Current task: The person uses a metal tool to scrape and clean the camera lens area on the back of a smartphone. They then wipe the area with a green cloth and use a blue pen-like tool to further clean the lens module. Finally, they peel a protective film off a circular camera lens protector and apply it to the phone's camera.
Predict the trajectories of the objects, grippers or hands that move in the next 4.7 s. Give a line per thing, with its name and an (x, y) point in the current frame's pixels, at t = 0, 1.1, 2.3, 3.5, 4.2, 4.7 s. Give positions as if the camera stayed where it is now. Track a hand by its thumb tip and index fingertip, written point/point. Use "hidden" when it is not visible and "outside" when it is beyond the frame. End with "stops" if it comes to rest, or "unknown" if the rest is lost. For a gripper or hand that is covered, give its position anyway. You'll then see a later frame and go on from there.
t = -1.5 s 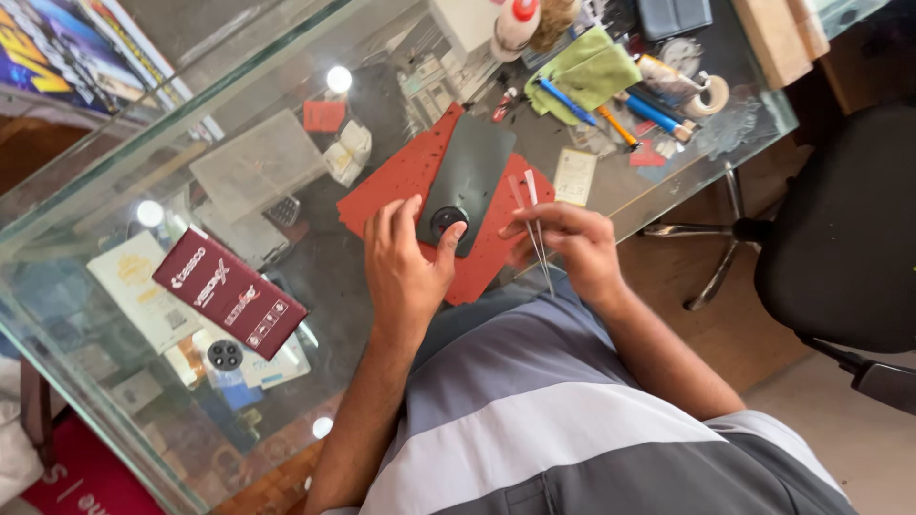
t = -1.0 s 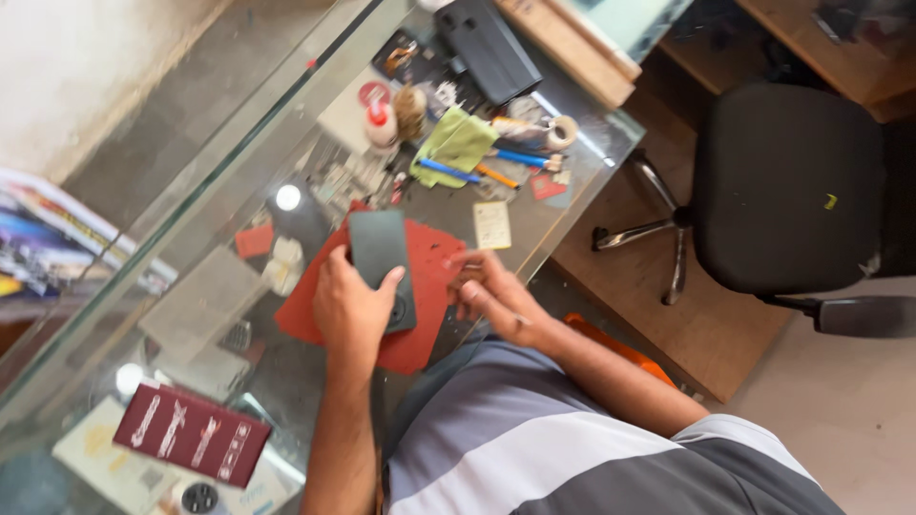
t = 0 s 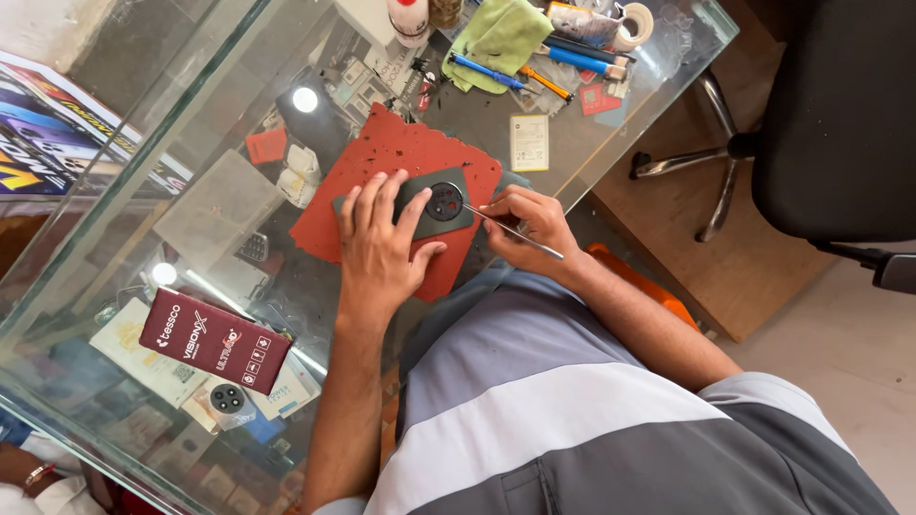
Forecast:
metal tweezers: (512, 232) (484, 240) (488, 234) (478, 240) stops
right hand: (489, 223)/(488, 212) (462, 225)/(475, 225) (461, 219)/(470, 217) (455, 221)/(467, 220) (458, 227)/(467, 221) (458, 229)/(463, 222)

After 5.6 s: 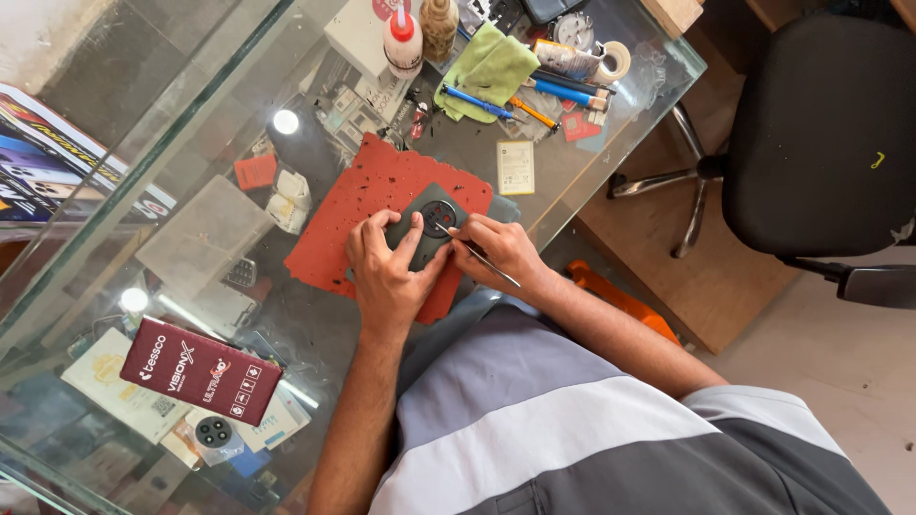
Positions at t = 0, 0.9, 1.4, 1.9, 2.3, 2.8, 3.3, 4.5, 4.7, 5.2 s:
metal tweezers: (478, 255) (479, 251) (508, 234) (502, 230) (505, 232) (481, 244) stops
left hand: (441, 245)/(418, 215) (443, 247)/(417, 215) (440, 228)/(428, 224) (425, 211)/(417, 220) (420, 219)/(366, 175) (445, 246)/(427, 212) stops
right hand: (455, 240)/(467, 239) (456, 239)/(466, 238) (482, 219)/(479, 219) (474, 218)/(474, 218) (473, 218)/(475, 215) (458, 226)/(464, 220) (455, 228)/(460, 220) (455, 227)/(461, 221) (452, 227)/(452, 217) (450, 229)/(451, 220)

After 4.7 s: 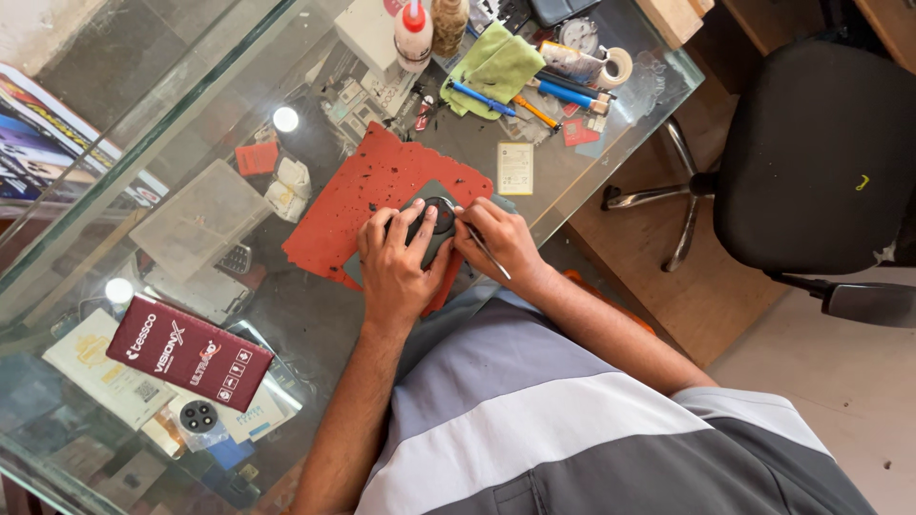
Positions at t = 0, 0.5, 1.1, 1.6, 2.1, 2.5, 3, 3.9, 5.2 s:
right hand: (458, 226)/(460, 215) (456, 227)/(459, 218) (453, 234)/(457, 226) (454, 235)/(465, 231) (451, 237)/(466, 236) (451, 239)/(462, 234) (453, 241)/(462, 234) (453, 237)/(465, 234) (457, 220)/(463, 213)

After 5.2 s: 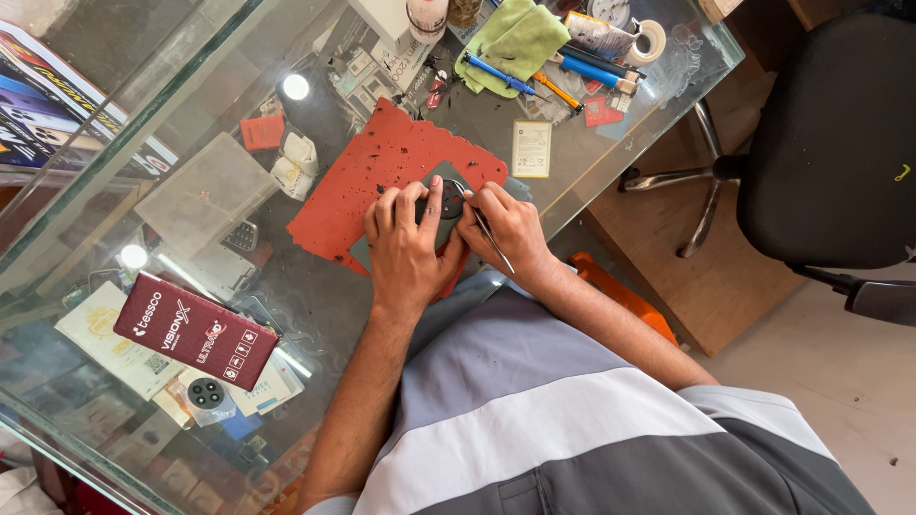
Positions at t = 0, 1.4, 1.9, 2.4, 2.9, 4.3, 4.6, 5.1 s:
dark green smartphone: (419, 220) (420, 221) (418, 222) (419, 223) (415, 225) (402, 259) (399, 255) (395, 256)
metal tweezers: (487, 232) (491, 224) (488, 220) (494, 226) (486, 226) (488, 216) stops
left hand: (458, 226)/(436, 180) (461, 224)/(436, 181) (462, 225)/(428, 175) (460, 224)/(431, 177) (457, 226)/(429, 178) (415, 207)/(418, 203) (410, 203)/(411, 204) (415, 199)/(404, 198)

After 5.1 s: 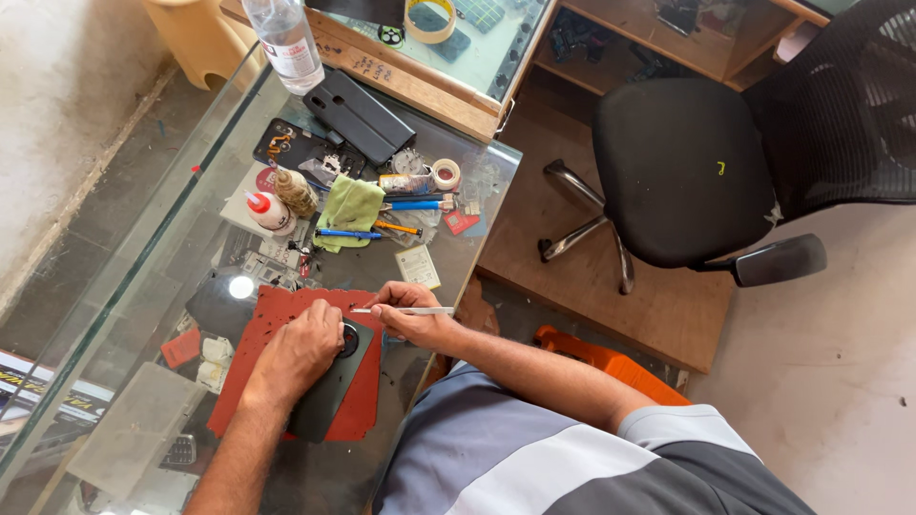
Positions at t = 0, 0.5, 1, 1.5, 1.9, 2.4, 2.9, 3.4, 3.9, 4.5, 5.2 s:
dark green smartphone: (328, 379) (344, 354) (343, 354) (325, 363) (327, 368) (444, 326) (421, 336) (320, 373) (367, 369) (333, 373) (308, 365)
metal tweezers: (405, 310) (429, 287) (423, 286) (477, 269) (458, 277) (480, 259) (509, 207) (352, 247) (372, 253) stops
left hand: (334, 323)/(324, 326) (290, 305)/(278, 317) (343, 314)/(341, 309) (366, 354)/(301, 331) (346, 340)/(297, 329) (433, 307)/(409, 270) (412, 331)/(405, 340) (299, 350)/(298, 357) (337, 332)/(354, 345) (310, 341)/(317, 337) (336, 349)/(277, 333)
right hand: (374, 307)/(374, 312) (403, 283)/(398, 286) (399, 283)/(392, 287) (437, 254)/(427, 242) (421, 278)/(404, 266) (441, 249)/(428, 256) (483, 190)/(505, 176) (378, 290)/(349, 244) (381, 346)/(379, 309) (413, 217)/(409, 215) (411, 180)/(402, 159)

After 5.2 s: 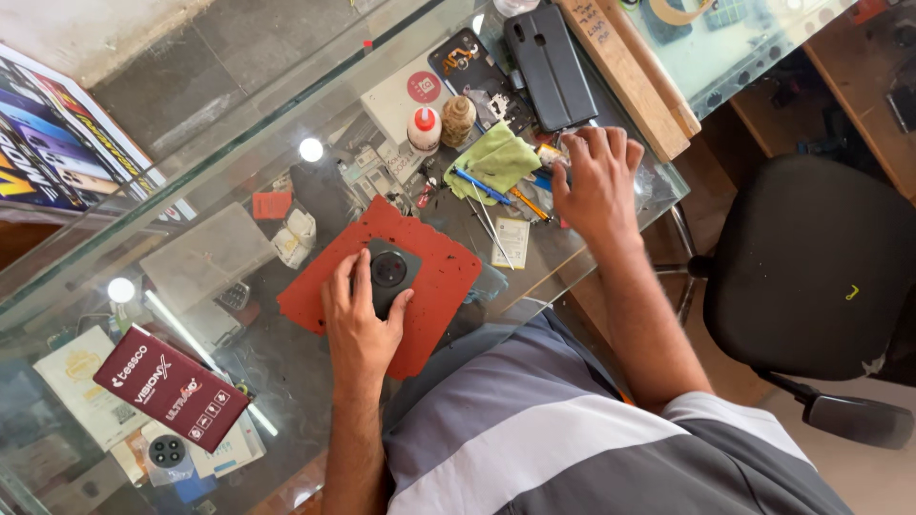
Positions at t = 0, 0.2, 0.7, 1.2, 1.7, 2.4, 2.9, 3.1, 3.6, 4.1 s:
green cloth: (491, 162) (491, 162) (486, 156) (448, 246) (395, 258) (410, 271) (397, 267) (408, 270) (394, 280) (390, 265)
left hand: (409, 291)/(365, 250) (409, 290)/(370, 252) (410, 286)/(380, 264) (411, 290)/(379, 268) stops
right hand: (558, 166)/(563, 142) (557, 161)/(561, 141) (507, 169)/(511, 145) (446, 251)/(449, 232) (411, 279)/(383, 262) (418, 274)/(403, 250) (404, 269)/(389, 248) (412, 271)/(401, 251) (403, 285)/(378, 268) (411, 282)/(383, 264)

